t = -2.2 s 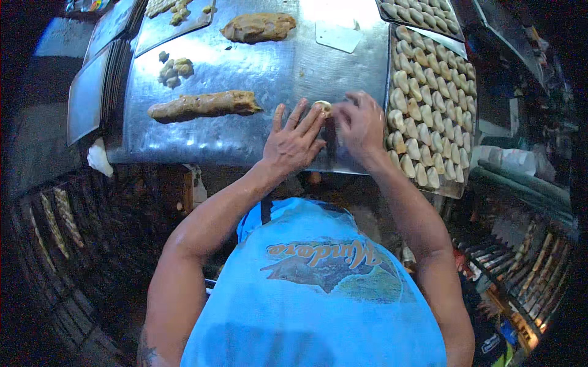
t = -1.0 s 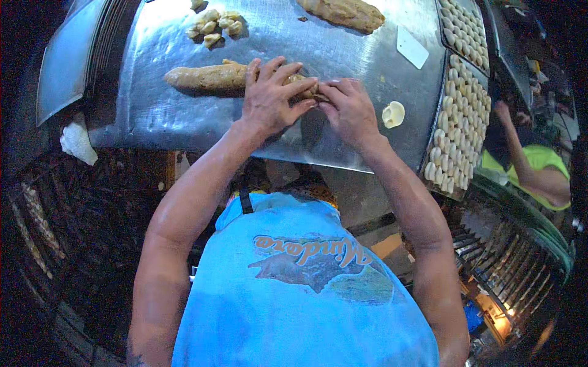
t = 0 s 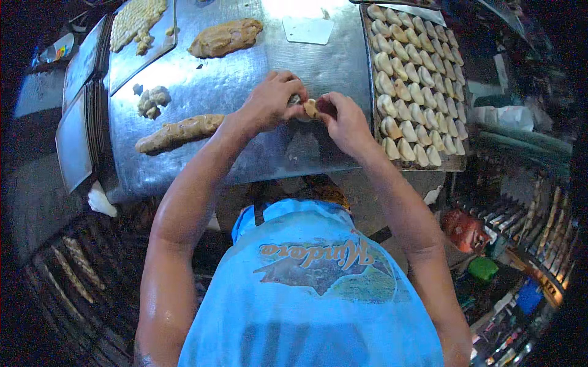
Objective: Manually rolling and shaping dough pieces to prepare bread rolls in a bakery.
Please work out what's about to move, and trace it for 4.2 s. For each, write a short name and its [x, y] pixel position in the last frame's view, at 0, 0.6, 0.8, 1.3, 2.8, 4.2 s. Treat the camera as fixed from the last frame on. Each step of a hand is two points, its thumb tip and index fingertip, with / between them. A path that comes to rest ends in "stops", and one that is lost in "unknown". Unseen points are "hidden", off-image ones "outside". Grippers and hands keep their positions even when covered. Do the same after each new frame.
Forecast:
small pale dough piece: [308, 108] [303, 104] [310, 110] [314, 128] hidden [319, 133]
left hand: [300, 104]/[309, 87] [301, 113]/[310, 101] [311, 114]/[315, 103] [314, 132]/[312, 115] [326, 88]/[329, 70] [297, 134]/[310, 116]
right hand: [322, 114]/[322, 100] [312, 116]/[315, 97] [318, 115]/[318, 100] [327, 131]/[324, 118] [363, 93]/[351, 71] [319, 149]/[318, 132]

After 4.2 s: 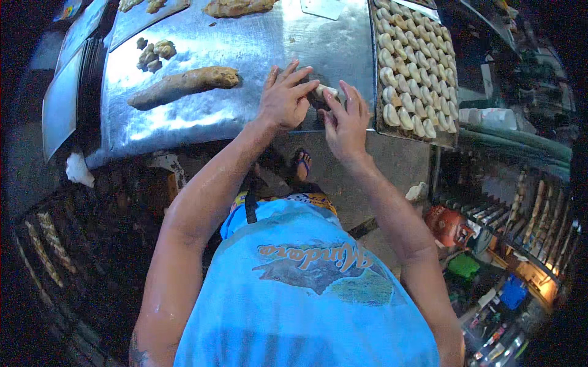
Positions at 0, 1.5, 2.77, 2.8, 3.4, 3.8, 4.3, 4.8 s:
small pale dough piece: [326, 93] [447, 137] [438, 134] stops
small pale dough piece: hidden hidden [326, 69] [328, 70] [318, 75] [316, 75] [313, 71] [313, 71]
long brown log of filling: [184, 84] [184, 84] [184, 84] [184, 84] [184, 84] [184, 84] [178, 89] [169, 90]
left hand: [300, 98]/[315, 81] [412, 143]/[428, 130] [335, 87]/[338, 78] [338, 94]/[343, 84] [307, 92]/[314, 71] [317, 113]/[317, 84] [226, 82]/[228, 66] [226, 86]/[224, 74]
right hand: [322, 112]/[323, 95] [440, 131]/[444, 128] [380, 48]/[359, 40] [381, 46]/[358, 37] [324, 92]/[319, 74] [319, 57]/[322, 50] [255, 72]/[252, 60] [237, 86]/[234, 75]

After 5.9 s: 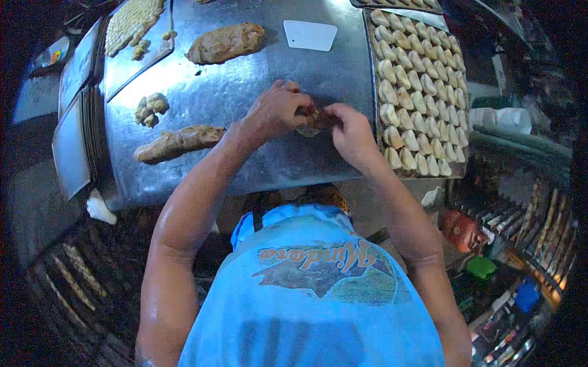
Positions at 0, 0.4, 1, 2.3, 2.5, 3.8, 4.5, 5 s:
small pale dough piece: [311, 123] [308, 118] [322, 132] [315, 135] [314, 133] [312, 138] [300, 152] [441, 176]
left hand: [302, 119]/[308, 108] [306, 130]/[311, 115] [317, 127]/[313, 119] [308, 133]/[310, 113] [300, 143]/[309, 123] [280, 109]/[287, 87] [290, 139]/[307, 122] [374, 167]/[393, 154]
right hand: [332, 126]/[324, 110] [321, 128]/[319, 114] [330, 141]/[324, 122] [324, 130]/[316, 121] [323, 136]/[321, 117] [318, 95]/[326, 68] [321, 143]/[324, 125] [431, 165]/[435, 156]

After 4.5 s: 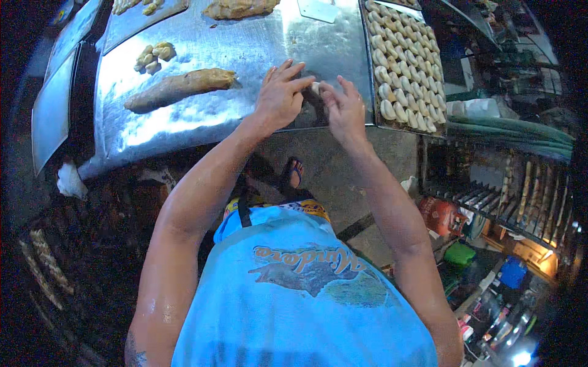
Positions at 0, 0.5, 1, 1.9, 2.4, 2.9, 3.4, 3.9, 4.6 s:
small pale dough piece: [317, 88] [439, 122] [452, 131] [440, 128] [451, 131] [451, 131] hidden hidden hidden
small pale dough piece: hidden hidden hidden hidden hidden hidden [150, 55] [245, 46] [321, 71]
left hand: [297, 91]/[315, 77] [374, 119]/[391, 107] [403, 152]/[426, 136] [269, 69]/[277, 63] [391, 134]/[404, 131] [279, 70]/[281, 61] [151, 62]/[150, 57] [246, 60]/[246, 49] [303, 96]/[310, 75]
right hand: [325, 97]/[329, 82] [420, 124]/[422, 119] [430, 129]/[431, 122] [433, 131]/[438, 133] [439, 133]/[442, 132] [447, 127]/[450, 123] [356, 78]/[352, 57] [351, 84]/[346, 72] [324, 90]/[323, 80]

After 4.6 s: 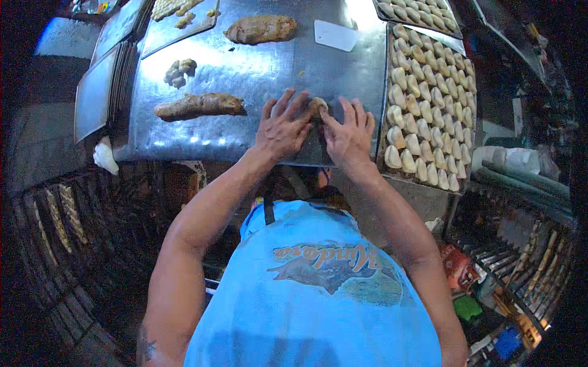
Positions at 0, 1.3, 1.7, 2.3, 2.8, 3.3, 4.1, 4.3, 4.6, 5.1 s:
small pale dough piece: [318, 107] [313, 103] [313, 104] [316, 110] [309, 104] [319, 115] [325, 111] [327, 110] stops
left hand: [306, 128]/[315, 107] [229, 114]/[228, 102] [295, 112]/[301, 99] [309, 111]/[314, 98] [310, 109]/[318, 100] [321, 120]/[322, 108] [317, 114]/[330, 93] [315, 117]/[329, 104] [321, 111]/[327, 97] [295, 57]/[313, 49]
right hand: [326, 124]/[327, 113] [249, 114]/[246, 103] [326, 111]/[325, 96] [331, 120]/[332, 107] [320, 115]/[321, 105] [334, 122]/[334, 113] [338, 119]/[336, 107] [337, 122]/[337, 107] [337, 111]/[343, 92] [348, 67]/[348, 56]

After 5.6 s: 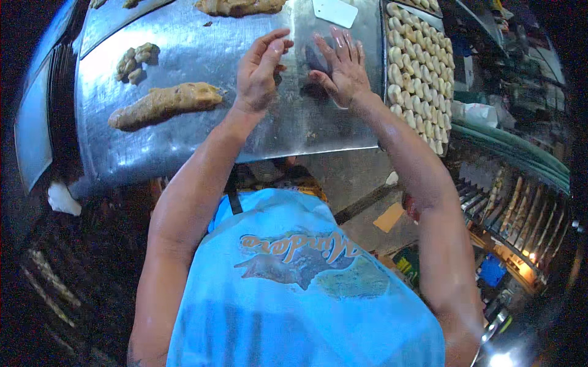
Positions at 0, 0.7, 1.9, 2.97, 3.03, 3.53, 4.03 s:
small pale dough piece: [341, 101] [328, 90] [429, 140] hidden hidden [423, 142] hidden
baking tray full of shaped rolls: [419, 77] [419, 77] [419, 77] [419, 77] [419, 77] [401, 76] [414, 87]
left hand: [278, 44]/[286, 35] [308, 102]/[322, 82] [416, 157]/[431, 148] [407, 127]/[415, 99] [411, 125]/[420, 97] [351, 85]/[339, 81] [359, 82]/[351, 73]
right hand: [308, 70]/[313, 36] [339, 103]/[336, 89] [434, 145]/[437, 137] [424, 133]/[440, 122] [428, 126]/[448, 116] [434, 138]/[433, 132] [461, 142]/[447, 123]

